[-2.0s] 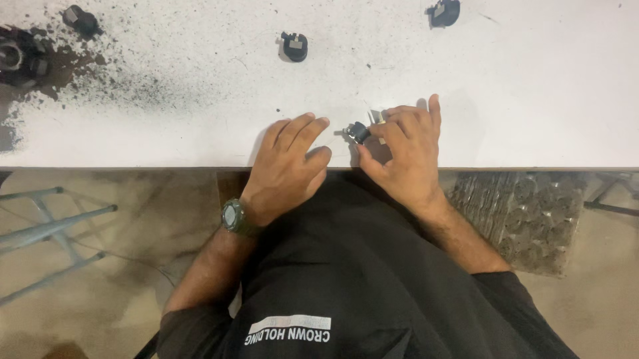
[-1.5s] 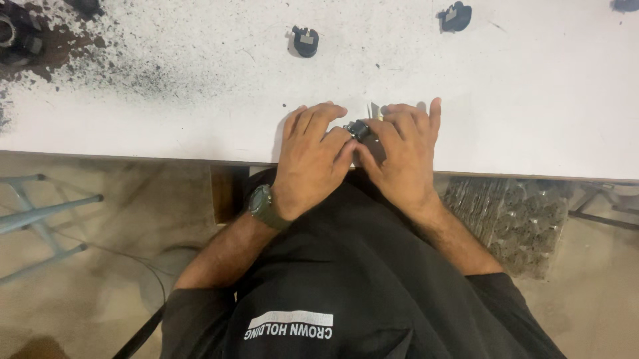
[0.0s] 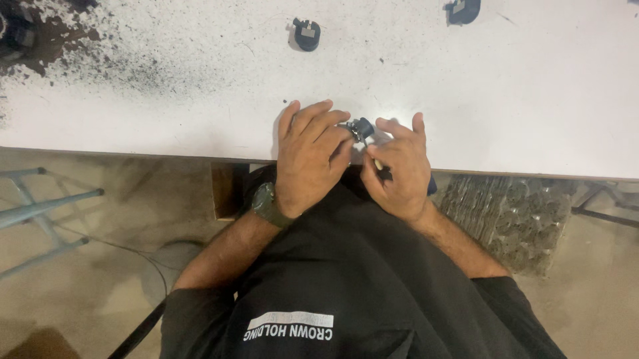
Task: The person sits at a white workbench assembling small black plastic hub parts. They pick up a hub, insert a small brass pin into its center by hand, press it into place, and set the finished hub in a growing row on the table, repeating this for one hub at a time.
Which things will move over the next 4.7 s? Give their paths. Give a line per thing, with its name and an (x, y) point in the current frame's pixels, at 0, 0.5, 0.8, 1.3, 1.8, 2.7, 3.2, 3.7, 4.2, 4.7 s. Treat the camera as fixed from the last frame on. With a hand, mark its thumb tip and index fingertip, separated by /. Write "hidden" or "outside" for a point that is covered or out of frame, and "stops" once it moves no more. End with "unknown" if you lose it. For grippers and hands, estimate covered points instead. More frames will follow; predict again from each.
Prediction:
small black plastic hub: (361, 129) (358, 130) (361, 127) (360, 133) (360, 137) (357, 136) (428, 74) hidden hidden hidden
small black plastic hub: (307, 35) (307, 35) (307, 35) (307, 35) (307, 35) (307, 35) (307, 35) (322, 80) (348, 131) (345, 135)
small blade tool with taped handle: (376, 162) (372, 161) (376, 145) (380, 117) (376, 118) (370, 160) (441, 100) (415, 102) (363, 118) (374, 120)
left hand: (347, 143)/(346, 138) (345, 142)/(348, 135) (342, 142)/(335, 125) (343, 142)/(341, 135) (353, 146)/(352, 140) (346, 147)/(337, 143) (328, 114)/(312, 107) (329, 92)/(320, 73) (351, 141)/(345, 132) (312, 163)/(300, 143)
right hand: (368, 156)/(372, 152) (367, 148)/(364, 147) (375, 144)/(370, 137) (361, 148)/(369, 125) (360, 152)/(365, 129) (364, 159)/(367, 150) (427, 102)/(437, 90) (412, 125)/(405, 113) (348, 151)/(355, 126) (353, 151)/(365, 132)

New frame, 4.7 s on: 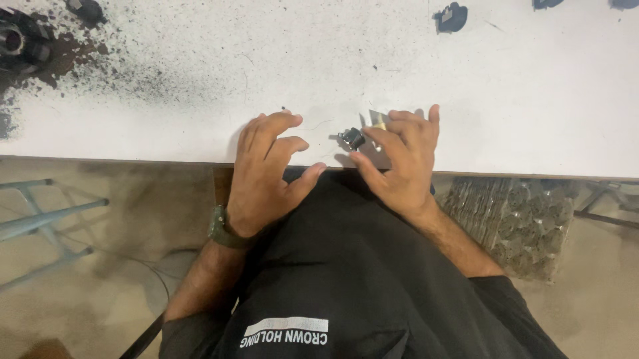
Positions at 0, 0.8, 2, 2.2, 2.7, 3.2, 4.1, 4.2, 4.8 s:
small black plastic hub: (351, 139) (359, 138) (370, 141) (370, 141) (373, 141) (367, 141) stops
small blade tool with taped handle: (379, 124) (391, 149) (385, 128) (384, 126) (386, 162) (386, 166) (378, 170) stops
left hand: (320, 167)/(307, 148) (352, 162)/(341, 126) (353, 170)/(368, 150) (329, 168)/(334, 145) (365, 154)/(363, 141) (361, 154)/(359, 148) (356, 162)/(356, 158) (359, 161)/(359, 155) (353, 157)/(351, 154)
right hand: (359, 154)/(371, 136) (388, 153)/(396, 144) (368, 156)/(382, 136) (365, 152)/(382, 133) (380, 162)/(394, 151) (379, 161)/(385, 156) (369, 165)/(375, 159) (369, 165)/(375, 159) (372, 169)/(375, 166)

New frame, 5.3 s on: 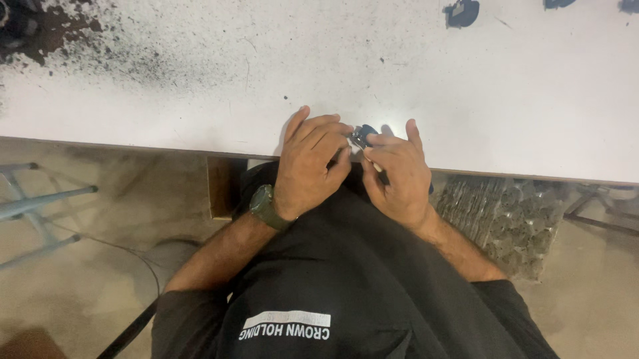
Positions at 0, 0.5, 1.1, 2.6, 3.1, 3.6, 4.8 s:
small black plastic hub: hidden hidden hidden hidden (381, 29) (359, 125) (359, 127)
small blade tool with taped handle: (373, 162) (386, 121) (376, 128) (444, 88) (437, 74) (370, 106) (375, 112)
right hand: (369, 157)/(369, 152) (364, 149)/(377, 130) (362, 159)/(367, 136) (446, 94)/(454, 81) (405, 113)/(425, 81) (357, 136)/(366, 114) (358, 141)/(371, 123)

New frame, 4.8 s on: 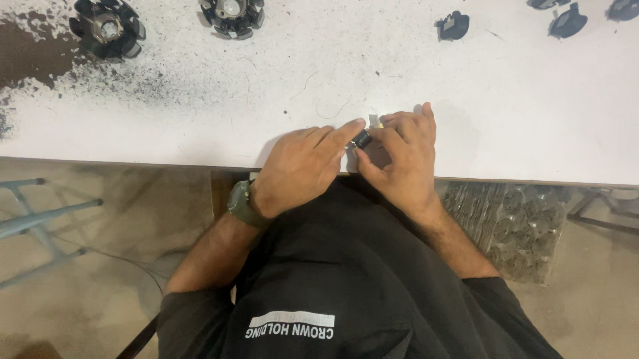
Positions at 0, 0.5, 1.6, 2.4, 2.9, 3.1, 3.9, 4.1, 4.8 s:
small blade tool with taped handle: (375, 125) (379, 124) (374, 164) (374, 164) (387, 123) (379, 126) (382, 131) (380, 131) (388, 147)
left hand: (340, 152)/(358, 120) (346, 156)/(344, 138) (356, 152)/(353, 150) (347, 152)/(349, 146) (348, 152)/(346, 127) (343, 149)/(343, 127) (346, 151)/(346, 144) (343, 154)/(345, 147) (347, 151)/(340, 148)
right hand: (360, 153)/(372, 135) (362, 154)/(374, 134) (366, 160)/(370, 153) (367, 156)/(368, 155) (368, 158)/(376, 134) (363, 153)/(372, 133) (365, 158)/(374, 141) (365, 157)/(374, 141) (376, 159)/(379, 150)

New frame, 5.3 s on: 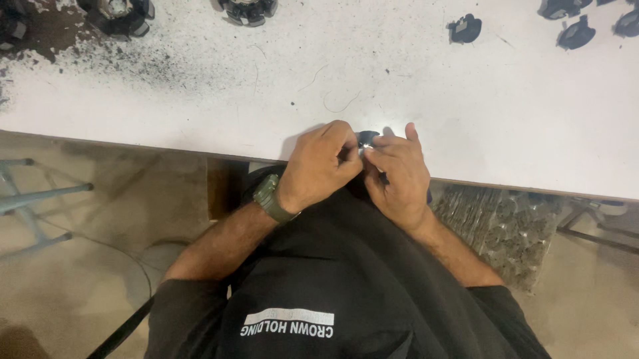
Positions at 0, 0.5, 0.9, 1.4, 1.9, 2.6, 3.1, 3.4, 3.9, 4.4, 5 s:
small black plastic hub: (366, 140) (542, 20) (542, 20) hidden hidden hidden hidden hidden hidden hidden hidden
small blade tool with taped handle: (373, 154) (382, 129) (446, 41) (380, 125) (354, 131) (352, 131) (352, 130) (349, 133) (355, 141) (362, 130) (359, 142)
round black lobed stator with metal center: (245, 6) outside (329, 107) (330, 114) (330, 117) (329, 116) (327, 119) (329, 120) (333, 127) (329, 130) (335, 137)
left hand: (354, 150)/(348, 146) outside (328, 128)/(336, 61) (336, 132)/(338, 109) (326, 120)/(325, 110) (327, 121)/(323, 113) (325, 121)/(323, 114) (324, 123)/(323, 116) (328, 129)/(326, 122) (327, 120)/(326, 103) (327, 118)/(326, 109)
right hand: (371, 156)/(372, 151) (384, 133)/(391, 126) (434, 55)/(444, 39) (376, 128)/(387, 123) (350, 131)/(354, 123) (348, 130)/(351, 122) (347, 129)/(348, 121) (349, 132)/(346, 123) (350, 140)/(350, 132) (353, 126)/(358, 119) (351, 137)/(356, 130)

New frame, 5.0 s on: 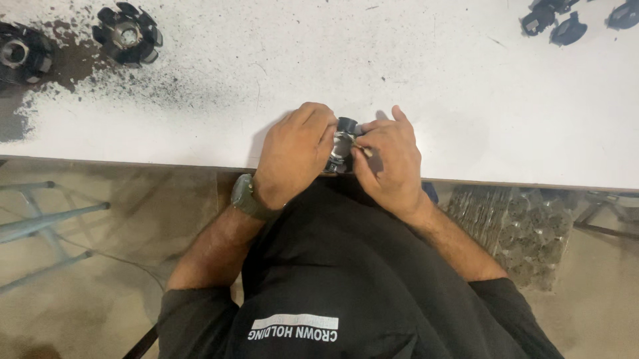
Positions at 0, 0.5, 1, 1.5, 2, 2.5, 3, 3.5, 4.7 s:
small blade tool with taped handle: (364, 151) (364, 154) (353, 143) (465, 99) (488, 92) (391, 158) (389, 162) (388, 164) (392, 151)
round black lobed stator with metal center: (340, 147) (342, 149) (343, 147) (453, 106) (473, 102) (478, 103) stops
round black lobed stator with metal center: hidden hidden hidden outside (357, 141) (363, 143) (362, 146) (365, 144) (365, 156)
left hand: (332, 129)/(331, 121) (327, 143)/(327, 132) (330, 151)/(330, 140) outside (368, 165)/(355, 115) (364, 149)/(361, 132) (362, 157)/(361, 146) (362, 151)/(358, 144) (359, 146)/(363, 131)
right hand: (357, 146)/(361, 139) (353, 150)/(358, 144) (351, 147)/(354, 144) (460, 103)/(472, 101) (486, 102)/(499, 97) (386, 158)/(395, 148) (382, 159)/(387, 150) (381, 161)/(387, 152) (384, 150)/(388, 141)

